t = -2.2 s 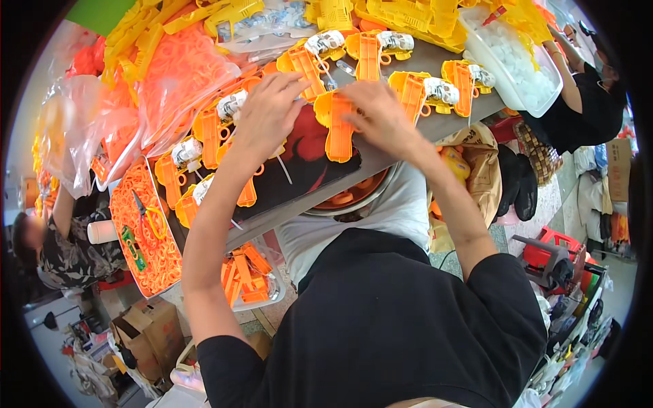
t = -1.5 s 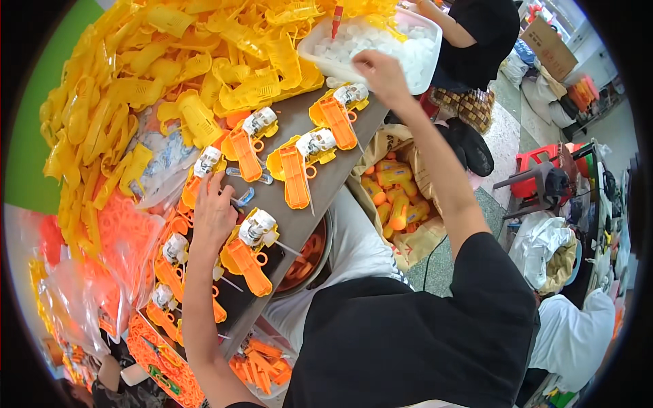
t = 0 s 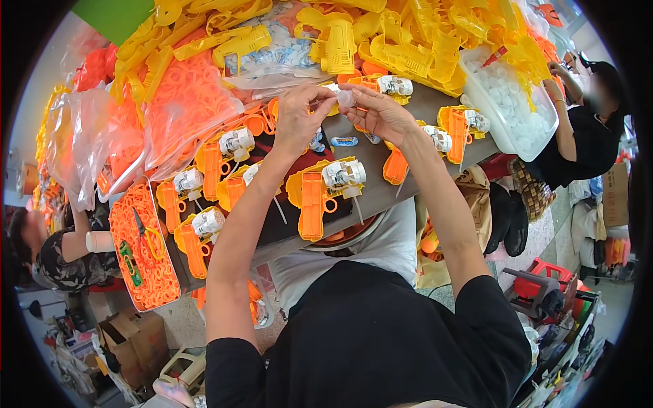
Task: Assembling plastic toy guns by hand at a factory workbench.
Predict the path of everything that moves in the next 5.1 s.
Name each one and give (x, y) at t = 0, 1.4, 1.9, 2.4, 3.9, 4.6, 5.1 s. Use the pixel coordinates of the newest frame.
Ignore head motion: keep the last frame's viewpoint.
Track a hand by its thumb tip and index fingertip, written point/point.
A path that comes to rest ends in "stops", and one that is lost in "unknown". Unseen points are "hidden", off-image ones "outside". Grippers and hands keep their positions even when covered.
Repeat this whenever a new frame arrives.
translucent white plastic cap: (345, 99) (311, 123) (324, 110) (321, 114) hidden hidden hidden
translucent white plastic cap: hidden hidden hidden hidden hidden (505, 84) (400, 85)
left hand: (333, 101)/(332, 94) (313, 130)/(312, 114) (316, 115)/(323, 101) (309, 119)/(323, 112) (354, 127)/(366, 120) (366, 96)/(365, 88) (387, 90)/(386, 83)
right hand: (356, 89)/(341, 87) (322, 98)/(321, 84) (318, 101)/(314, 88) (317, 103)/(311, 87) (417, 87)/(417, 77) (500, 82)/(504, 83) (411, 82)/(396, 76)

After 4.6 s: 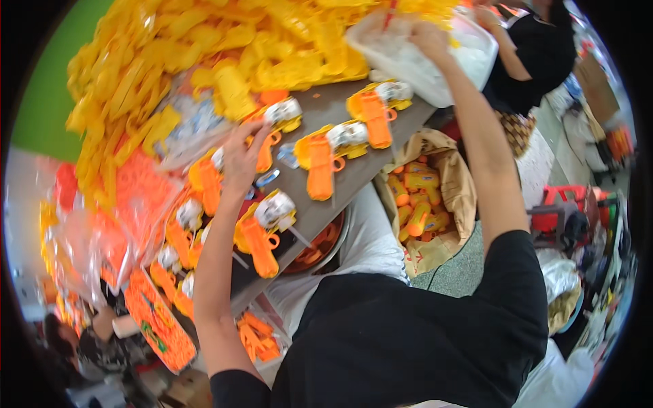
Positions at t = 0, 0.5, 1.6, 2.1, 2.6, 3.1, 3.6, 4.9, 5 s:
translucent white plastic cap: (414, 35) (289, 104) (265, 108) (263, 104) (265, 115) (263, 114) (267, 139) (286, 126) (286, 127)
left hand: (265, 130)/(262, 123) (279, 115)/(276, 109) (279, 116)/(265, 102) (268, 111)/(260, 94) (271, 123)/(264, 106) (270, 118)/(262, 105) (269, 144)/(266, 128) (282, 130)/(284, 117) (281, 131)/(284, 118)
right hand: (408, 36)/(413, 34) (296, 95)/(284, 96) (269, 107)/(270, 102) (266, 103)/(273, 101) (272, 115)/(277, 106) (269, 112)/(274, 105) (279, 107)/(288, 96) (279, 110)/(277, 101) (278, 111)/(276, 102)

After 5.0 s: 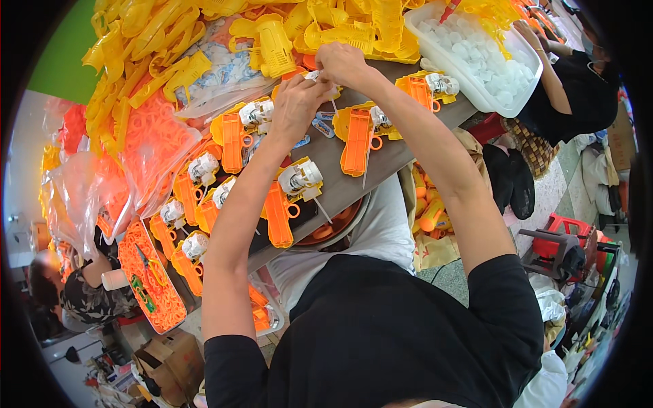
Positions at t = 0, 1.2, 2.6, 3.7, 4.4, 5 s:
yellow and orange toy gun: (363, 132) (363, 132) (343, 110) (361, 116) stops
translucent white plastic cap: hidden hidden (476, 62) (378, 100) (373, 106) (347, 112)
left hand: (326, 95)/(332, 83) (309, 105)/(316, 92) (339, 163)/(348, 155) (366, 107)/(362, 103) (377, 119)/(368, 99) (342, 119)/(343, 101)
right hand: (324, 75)/(323, 66) (319, 84)/(325, 67) (476, 65)/(478, 63) (392, 103)/(376, 87) (390, 115)/(390, 92) (370, 140)/(373, 134)

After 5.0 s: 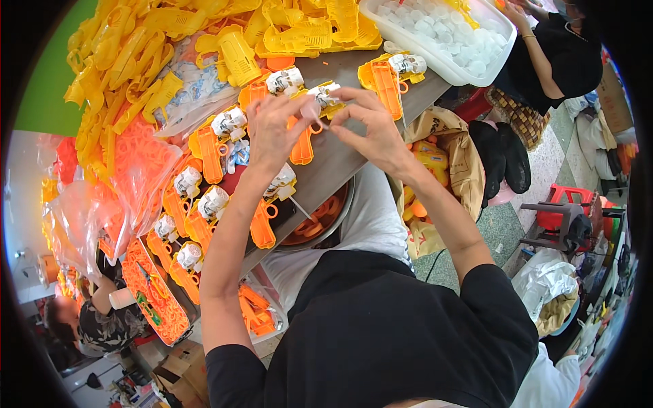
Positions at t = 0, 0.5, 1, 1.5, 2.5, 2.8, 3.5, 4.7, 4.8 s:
yellow and orange toy gun: (309, 109) (302, 112) (303, 107) (300, 110) (308, 114) (309, 116) (307, 115) (335, 66) (343, 67)
yellow and orange toy gun: (389, 78) (389, 78) (389, 78) (389, 78) (389, 78) (389, 78) (389, 78) (355, 122) (342, 119)
translucent white plastic cap: (310, 108) (314, 131) (335, 116) (335, 115) (336, 120) (336, 120) (335, 122) (362, 71) (365, 77)
left hand: (307, 116)/(305, 98) (313, 144)/(314, 123) (327, 122)/(335, 113) (326, 123)/(336, 115) (313, 134)/(315, 116) (319, 143)/(322, 122) (314, 143)/(319, 122) (330, 78)/(339, 62) (323, 84)/(335, 64)
right hand: (335, 131)/(338, 125) (325, 103)/(323, 87) (328, 105)/(320, 89) (330, 103)/(319, 90) (330, 113)/(342, 98) (344, 139)/(348, 135) (334, 163)/(342, 159) (351, 140)/(354, 110) (338, 132)/(342, 109)

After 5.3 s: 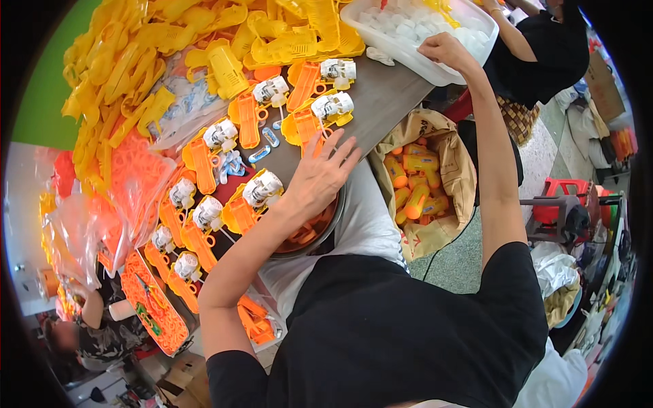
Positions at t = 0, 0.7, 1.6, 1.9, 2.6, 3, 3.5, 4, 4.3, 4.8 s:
translucent white plastic cap: (421, 48) (354, 122) (351, 129) (332, 149) (323, 148) (326, 148) (333, 129) stops
left hand: (338, 171)/(352, 154) (340, 128)/(338, 120) (345, 139)/(342, 125) (334, 155)/(333, 138) (322, 155)/(325, 139) (319, 158)/(325, 137) (329, 137)/(332, 122) (324, 141)/(339, 127) (327, 137)/(339, 124) (329, 135)/(339, 124)
right hand: (419, 49)/(423, 51) (368, 114)/(353, 112) (358, 123)/(348, 117) (340, 148)/(340, 143) (336, 112)/(341, 95) (327, 117)/(326, 97) stops

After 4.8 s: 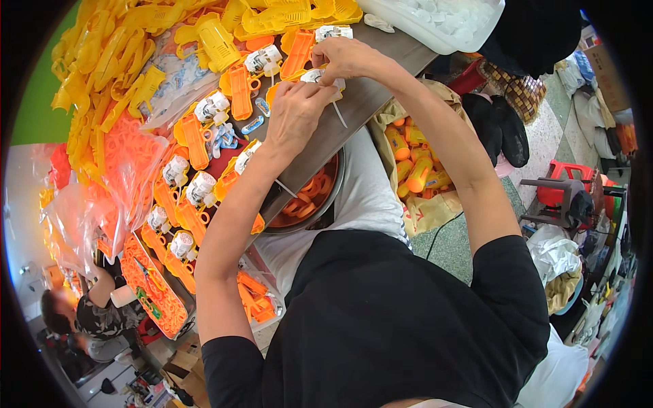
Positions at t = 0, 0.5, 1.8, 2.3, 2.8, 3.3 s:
yellow and orange toy gun: (299, 88) (302, 89) (293, 94) (314, 97) (303, 98) (303, 100)
translucent white plastic cap: (334, 94) (331, 100) (306, 118) (306, 118) (328, 124) (332, 107)
left hand: (325, 102)/(335, 90) (320, 106)/(328, 93) (300, 89)/(308, 61) (326, 99)/(326, 67) (328, 131)/(326, 118) (328, 116)/(329, 101)
right hand: (328, 85)/(323, 68) (323, 92)/(324, 73) (316, 105)/(319, 61) (344, 108)/(338, 68) (327, 88)/(329, 70) (327, 93)/(325, 74)

